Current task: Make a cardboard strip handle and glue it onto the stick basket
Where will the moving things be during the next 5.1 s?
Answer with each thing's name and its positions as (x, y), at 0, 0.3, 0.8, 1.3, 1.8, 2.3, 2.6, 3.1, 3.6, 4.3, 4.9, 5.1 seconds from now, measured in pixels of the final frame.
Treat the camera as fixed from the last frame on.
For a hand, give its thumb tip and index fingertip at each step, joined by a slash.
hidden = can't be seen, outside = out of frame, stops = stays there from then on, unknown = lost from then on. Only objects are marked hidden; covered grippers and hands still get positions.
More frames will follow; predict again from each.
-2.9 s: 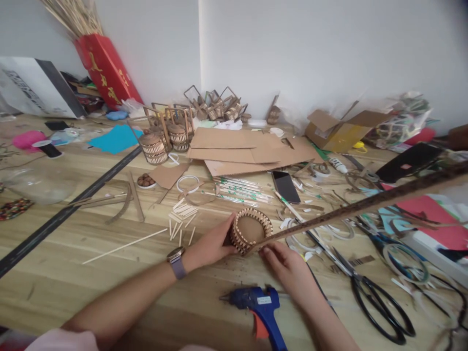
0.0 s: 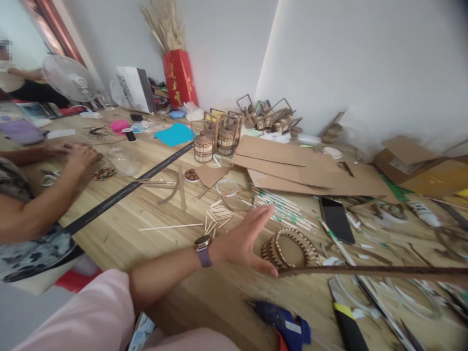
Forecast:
long cardboard strip: (366, 271) (452, 269) outside outside outside outside outside (396, 183) (335, 195) (352, 206) (309, 218) (303, 225)
left hand: (283, 286)/(279, 208) (346, 305)/(365, 265) (331, 291)/(360, 298) (324, 283)/(322, 290) (327, 274)/(339, 260) (330, 271)/(342, 274) (329, 269)/(339, 272) (325, 262)/(332, 264) (325, 253)/(322, 263) (301, 233)/(290, 248) (270, 223)/(263, 234) (268, 221)/(258, 229)

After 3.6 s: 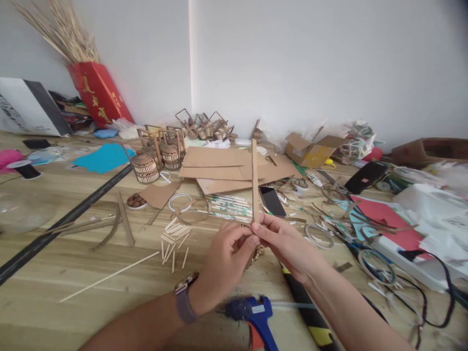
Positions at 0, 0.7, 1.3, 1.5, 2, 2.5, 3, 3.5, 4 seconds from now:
long cardboard strip: (254, 187) (263, 193) (243, 211) (240, 218) (238, 219) (239, 221) stops
left hand: (258, 234)/(259, 243) (237, 226)/(234, 241) (216, 226)/(213, 239) (214, 225)/(207, 235) (207, 223)/(201, 231) (238, 214)/(223, 224) (249, 222)/(241, 224) (250, 224)/(246, 226) (255, 224)/(251, 226)
right hand: (250, 225)/(249, 229) (252, 238)/(250, 253) (246, 242)/(239, 241) (241, 253)/(232, 255) (263, 229)/(257, 218) (255, 220)/(248, 216) (253, 222)/(246, 217) (254, 222)/(247, 221) (252, 225)/(253, 223)

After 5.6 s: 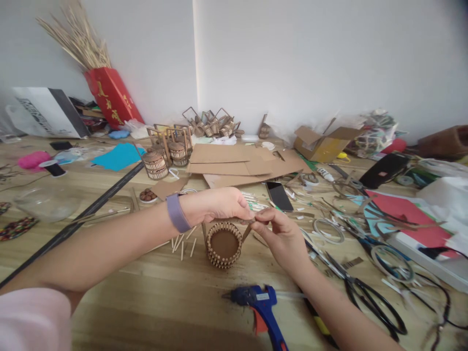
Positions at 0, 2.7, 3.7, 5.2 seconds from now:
long cardboard strip: (243, 220) (246, 221) (242, 222) (229, 216)
short cardboard strip: hidden (98, 213) (255, 237) (251, 230)
left hand: (252, 221)/(245, 225) (120, 212)/(118, 206) (251, 246)/(250, 255) (249, 226)/(251, 230)
right hand: (251, 223)/(254, 224) (258, 228)/(258, 216) (253, 249)/(251, 245) (242, 254)/(243, 259)

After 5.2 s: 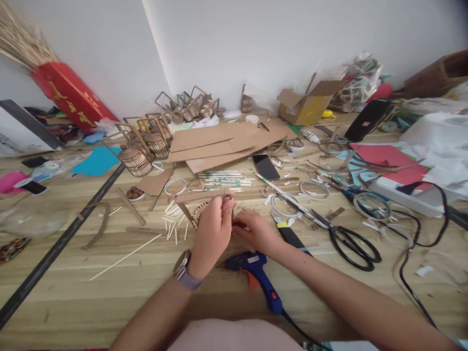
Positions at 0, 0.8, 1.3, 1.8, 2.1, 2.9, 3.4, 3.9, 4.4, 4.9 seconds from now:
long cardboard strip: (216, 196) (211, 197) (212, 195) (219, 187) (220, 188) (220, 186) (222, 185) (218, 185) (218, 185) (231, 176)
round stick basket base: hidden hidden (206, 229) (211, 221) (214, 217) (209, 218) (209, 218) (211, 215) (212, 212) (212, 211)
round stick basket tier: (203, 214) (203, 214) (209, 219) (217, 210) (221, 207) (220, 205) (167, 214) (148, 224) stops
short cardboard strip: (228, 203) (230, 204) (232, 216) (237, 211) (238, 211) (239, 212) (238, 211) (240, 212) (240, 212) (246, 214)
left hand: (229, 199)/(233, 204) (226, 208)/(233, 205) (213, 239)/(188, 211) (220, 229)/(203, 200) (224, 228)/(208, 194) (219, 219)/(218, 219) (163, 223)/(166, 222) unknown
right hand: (233, 227)/(234, 231) (230, 226)/(234, 229) (229, 225)/(234, 229) (229, 220)/(234, 224) (230, 220)/(236, 224) (229, 223)/(239, 228) (229, 222)/(239, 227) (223, 222)/(230, 226) (221, 222)/(228, 226) (242, 226)/(245, 227)

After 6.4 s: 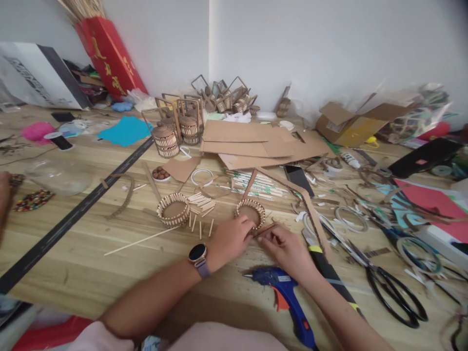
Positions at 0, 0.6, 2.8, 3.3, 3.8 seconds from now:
round stick basket base: (250, 214) (250, 214) (247, 212) (244, 207) (244, 207)
short cardboard strip: (265, 229) (260, 228) (246, 220) hidden hidden
left hand: (251, 234)/(251, 233) (254, 233)/(250, 233) (251, 224)/(250, 223) (244, 222)/(245, 221) (243, 221)/(244, 225)
right hand: (260, 236)/(259, 241) (262, 229)/(260, 230) unknown

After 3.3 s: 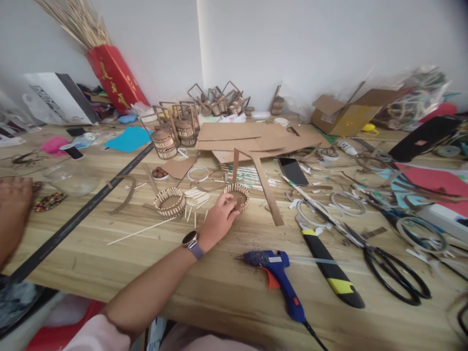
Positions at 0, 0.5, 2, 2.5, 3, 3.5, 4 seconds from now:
blue hot glue gun: (273, 262) (273, 262) (275, 228) stops

